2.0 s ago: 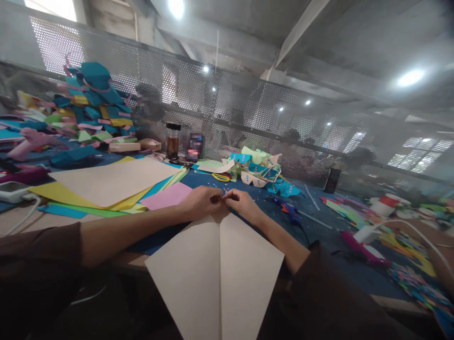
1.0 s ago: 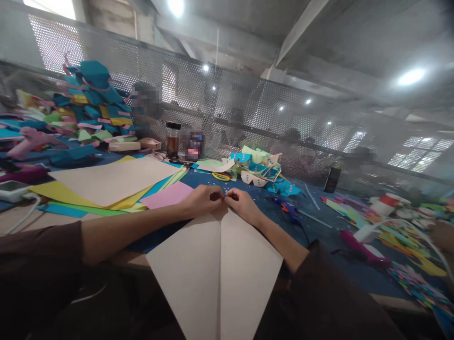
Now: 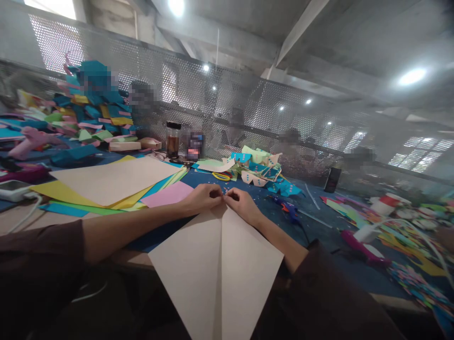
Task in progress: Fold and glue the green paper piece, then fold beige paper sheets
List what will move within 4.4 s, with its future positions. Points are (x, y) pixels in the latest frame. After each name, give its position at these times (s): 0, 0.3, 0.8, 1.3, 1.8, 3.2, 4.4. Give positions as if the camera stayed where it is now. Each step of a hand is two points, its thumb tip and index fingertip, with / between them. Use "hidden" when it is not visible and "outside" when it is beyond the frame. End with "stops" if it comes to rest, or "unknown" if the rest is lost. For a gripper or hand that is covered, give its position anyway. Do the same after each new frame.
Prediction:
creased beige paper sheet: (220, 263) (220, 263) (220, 262) (219, 260) (219, 258) (218, 255) (217, 243)

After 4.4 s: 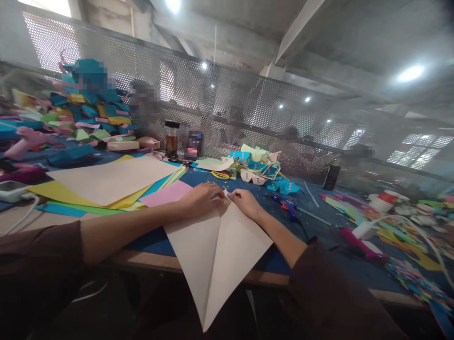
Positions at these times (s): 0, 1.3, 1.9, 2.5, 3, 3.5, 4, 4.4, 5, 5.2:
left hand: (220, 199)/(223, 199) (217, 205)/(223, 206) (218, 205)/(222, 206) (219, 204)/(224, 207) stops
right hand: (227, 194)/(230, 200) (229, 200)/(230, 197) (230, 202)/(229, 198) stops

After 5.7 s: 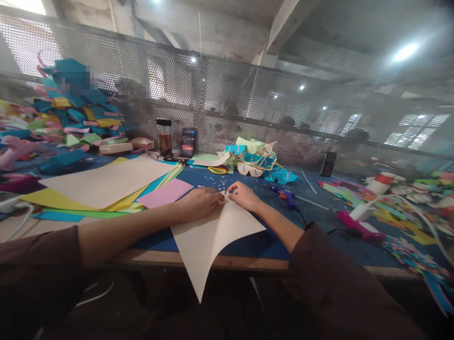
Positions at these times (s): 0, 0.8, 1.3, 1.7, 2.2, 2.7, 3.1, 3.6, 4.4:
creased beige paper sheet: (214, 230) (217, 226) (218, 226) (219, 221) (218, 219) (219, 219) (221, 214) (221, 214) (222, 211)

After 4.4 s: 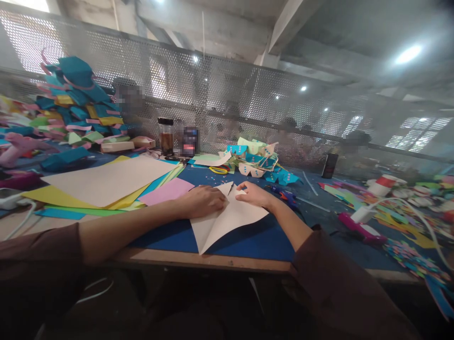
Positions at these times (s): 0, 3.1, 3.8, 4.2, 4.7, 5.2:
creased beige paper sheet: (223, 211) (226, 203) stops

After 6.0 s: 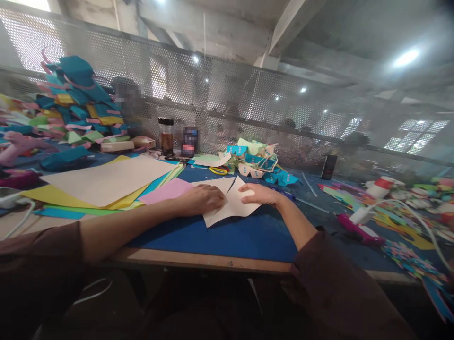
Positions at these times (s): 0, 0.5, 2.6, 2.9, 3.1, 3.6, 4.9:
right hand: (241, 201)/(238, 192) (243, 202)/(239, 194) (248, 204)/(244, 198) (247, 201)/(246, 196) (247, 196)/(246, 191) (245, 193)/(240, 191) (250, 207)/(246, 206)

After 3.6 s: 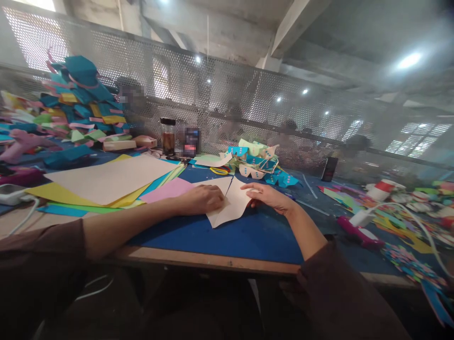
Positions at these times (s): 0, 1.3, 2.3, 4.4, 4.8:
right hand: (246, 194)/(240, 191) (250, 208)/(246, 207) (248, 196)/(244, 197) (245, 204)/(244, 204) (243, 205)/(242, 204)

